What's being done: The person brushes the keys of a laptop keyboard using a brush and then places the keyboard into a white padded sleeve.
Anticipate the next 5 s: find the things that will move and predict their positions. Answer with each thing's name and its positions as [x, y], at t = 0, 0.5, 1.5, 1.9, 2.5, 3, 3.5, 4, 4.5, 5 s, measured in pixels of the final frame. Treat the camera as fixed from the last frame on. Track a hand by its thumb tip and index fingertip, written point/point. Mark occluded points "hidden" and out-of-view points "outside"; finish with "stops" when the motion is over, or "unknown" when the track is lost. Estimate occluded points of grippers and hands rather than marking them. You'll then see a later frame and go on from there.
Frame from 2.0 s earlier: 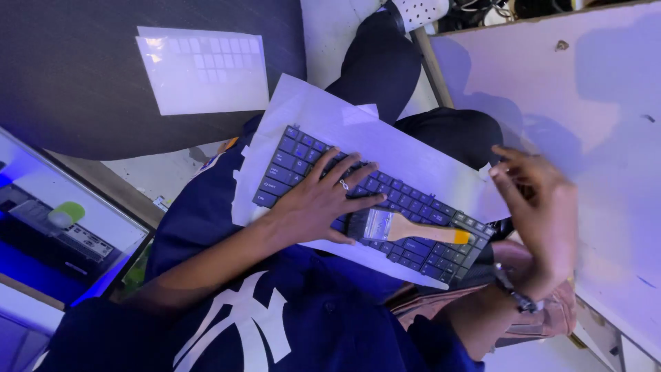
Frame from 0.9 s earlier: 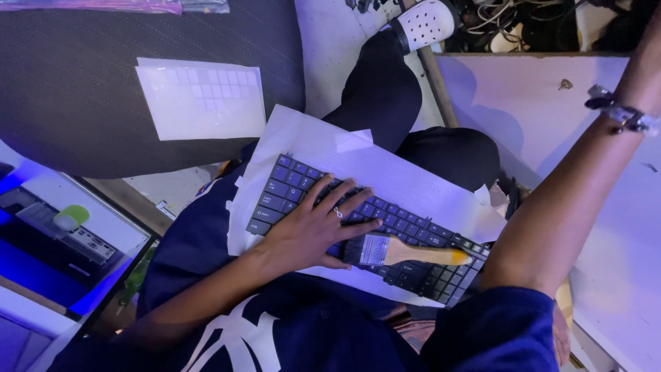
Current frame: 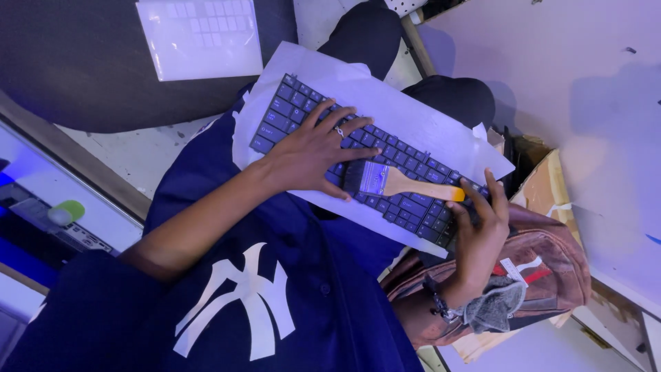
wooden paintbrush with yellow-tipped handle: [403, 184] [473, 239] [446, 215] [456, 179] [438, 217] [436, 200] [441, 199] [460, 154] [447, 191] [435, 170]
left hand: [346, 204]/[373, 154] [348, 201]/[374, 137] stops
right hand: [448, 199]/[461, 179] [547, 280]/[558, 263] [428, 208]/[522, 212] [442, 169]/[510, 166] [419, 219]/[504, 218] [425, 203]/[506, 180] [427, 199]/[513, 168] [453, 147]/[545, 151] [436, 186]/[556, 213] [405, 161]/[498, 150]

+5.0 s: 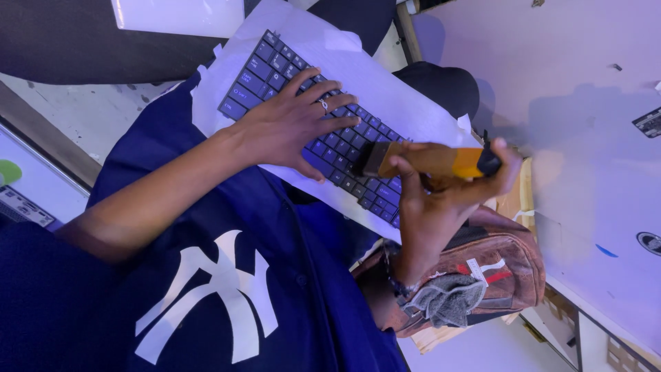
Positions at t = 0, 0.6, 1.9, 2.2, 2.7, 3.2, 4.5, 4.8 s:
wooden paintbrush with yellow-tipped handle: [429, 160] [411, 167] [473, 184] [444, 227] [491, 201] [458, 255] [471, 244] [468, 270]
left hand: [322, 184]/[357, 119] [323, 186]/[373, 124] [324, 189]/[364, 113] [328, 188]/[359, 113] [324, 184]/[358, 118] [326, 186]/[359, 124] [326, 185]/[352, 121] [323, 185]/[353, 122]
right hand: [394, 149]/[496, 145] [398, 150]/[472, 173] [471, 165]/[567, 217] [433, 218]/[540, 254] [502, 185]/[588, 238] [458, 242]/[549, 305] [467, 230]/[532, 286] [468, 260]/[540, 303]

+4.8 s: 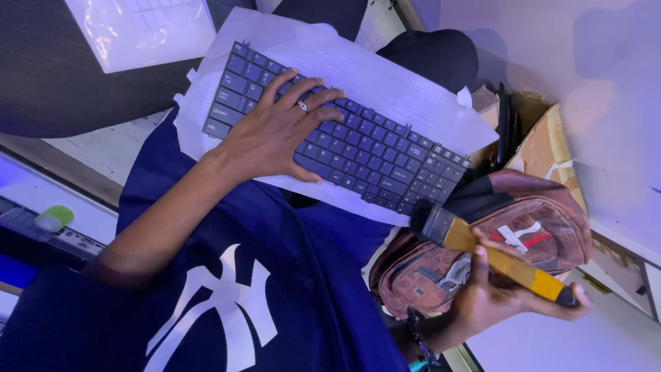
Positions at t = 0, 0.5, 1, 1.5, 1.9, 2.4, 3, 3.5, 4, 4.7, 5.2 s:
wooden paintbrush with yellow-tipped handle: [487, 253] [520, 190] [502, 235] [532, 199] [489, 246] [529, 208] [524, 190] [531, 199] [506, 210] [479, 207] [485, 219]
right hand: [488, 240]/[572, 283] [517, 169]/[618, 241] [497, 225]/[584, 250] [533, 176]/[631, 233] [489, 236]/[562, 260] [541, 191]/[633, 236] [519, 164]/[633, 205] [524, 175]/[621, 215] [509, 188]/[576, 213] [500, 196]/[545, 240] [507, 209]/[559, 238]

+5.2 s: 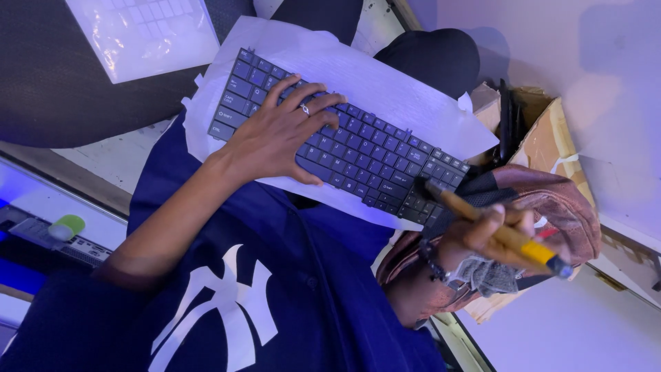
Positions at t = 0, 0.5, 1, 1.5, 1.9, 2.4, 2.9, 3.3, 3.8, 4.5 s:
wooden paintbrush with yellow-tipped handle: [487, 223] [458, 217] [482, 253] [489, 235] [491, 245] [499, 235] [462, 241] [437, 234] [492, 246] [354, 194]
right hand: [509, 213]/[562, 241] [478, 211]/[486, 239] [504, 251]/[554, 290] [496, 227]/[537, 257] [445, 221]/[467, 239] [467, 212]/[496, 235] [441, 213]/[462, 239] [455, 228]/[475, 238] [514, 249]/[558, 286] [358, 173]/[366, 199]

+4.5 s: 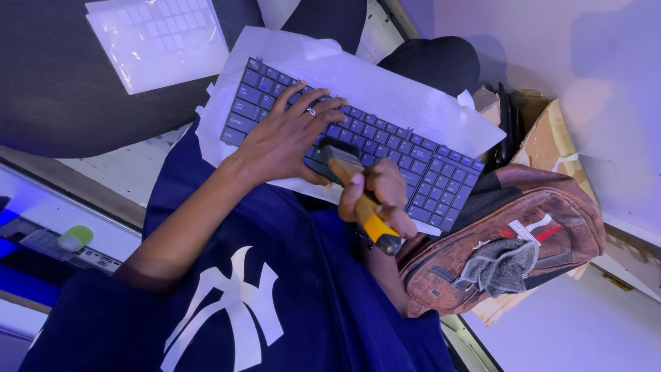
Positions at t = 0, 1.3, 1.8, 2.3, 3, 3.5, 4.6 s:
wooden paintbrush with yellow-tipped handle: [357, 192] [385, 164] [446, 187] [375, 157] [384, 178] [394, 193] [415, 222]
left hand: [329, 187]/[342, 119] [331, 188]/[345, 113] [332, 190]/[346, 115] [331, 187]/[350, 106] [333, 188]/[348, 108] [333, 189]/[351, 110] [331, 188]/[349, 114]
right hand: [361, 172]/[369, 197] [396, 149]/[410, 172] [458, 168]/[477, 199] [367, 133]/[385, 151] [383, 156]/[392, 190] [398, 176]/[403, 200] [418, 204]/[421, 226]

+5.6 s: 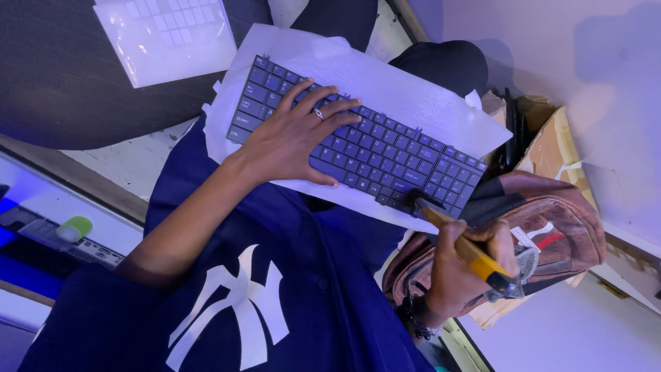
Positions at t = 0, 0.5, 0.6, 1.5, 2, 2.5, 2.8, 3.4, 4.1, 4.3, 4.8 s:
wooden paintbrush with yellow-tipped handle: [460, 241] [364, 202] [388, 208] [383, 196] [482, 226] [501, 190] [470, 231] [463, 181] [422, 173] [403, 198] [415, 148]
right hand: [468, 220]/[470, 243] [356, 175]/[365, 198] [387, 187]/[397, 212] [384, 165]/[391, 197] [491, 212]/[499, 229] [516, 178]/[522, 201] [482, 211]/[482, 235] [479, 164]/[475, 187] [431, 143]/[433, 180] [406, 175]/[407, 206] [420, 126]/[427, 146]

